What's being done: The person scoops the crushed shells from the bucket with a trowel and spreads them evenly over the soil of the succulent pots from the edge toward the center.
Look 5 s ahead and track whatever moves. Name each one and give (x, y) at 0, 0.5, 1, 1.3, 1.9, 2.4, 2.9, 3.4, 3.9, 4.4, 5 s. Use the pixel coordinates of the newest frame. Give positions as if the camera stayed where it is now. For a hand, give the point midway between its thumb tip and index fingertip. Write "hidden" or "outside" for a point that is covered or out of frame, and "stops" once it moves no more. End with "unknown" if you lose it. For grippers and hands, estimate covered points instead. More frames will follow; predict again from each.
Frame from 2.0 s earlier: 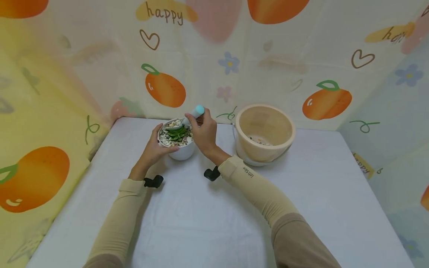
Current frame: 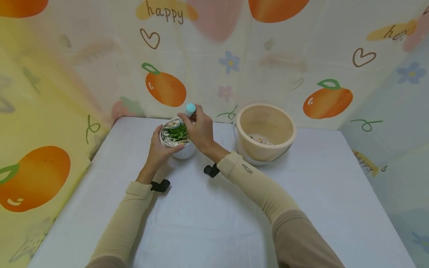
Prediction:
light blue trowel: (184, 119) (184, 119) (185, 116) (188, 114) (193, 112) (196, 112) (201, 113) (207, 115) (210, 117) (215, 119) (225, 118)
right hand: (179, 112) (180, 111) (181, 109) (185, 106) (191, 102) (194, 102) (201, 102) (209, 106) (211, 108) (217, 110) (229, 109)

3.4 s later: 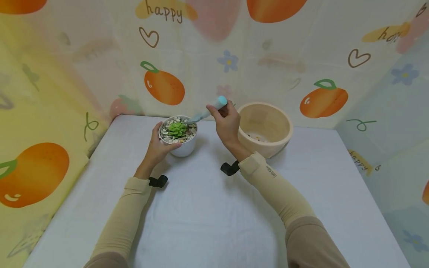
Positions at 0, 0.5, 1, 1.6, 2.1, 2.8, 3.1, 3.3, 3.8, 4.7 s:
light blue trowel: (205, 114) (208, 116) (213, 118) (223, 117) (239, 116) (270, 112) (278, 110) (277, 112) (270, 119) (261, 125)
right hand: (207, 105) (209, 107) (215, 108) (227, 108) (246, 107) (281, 99) (287, 97) (284, 100) (272, 107) (260, 115)

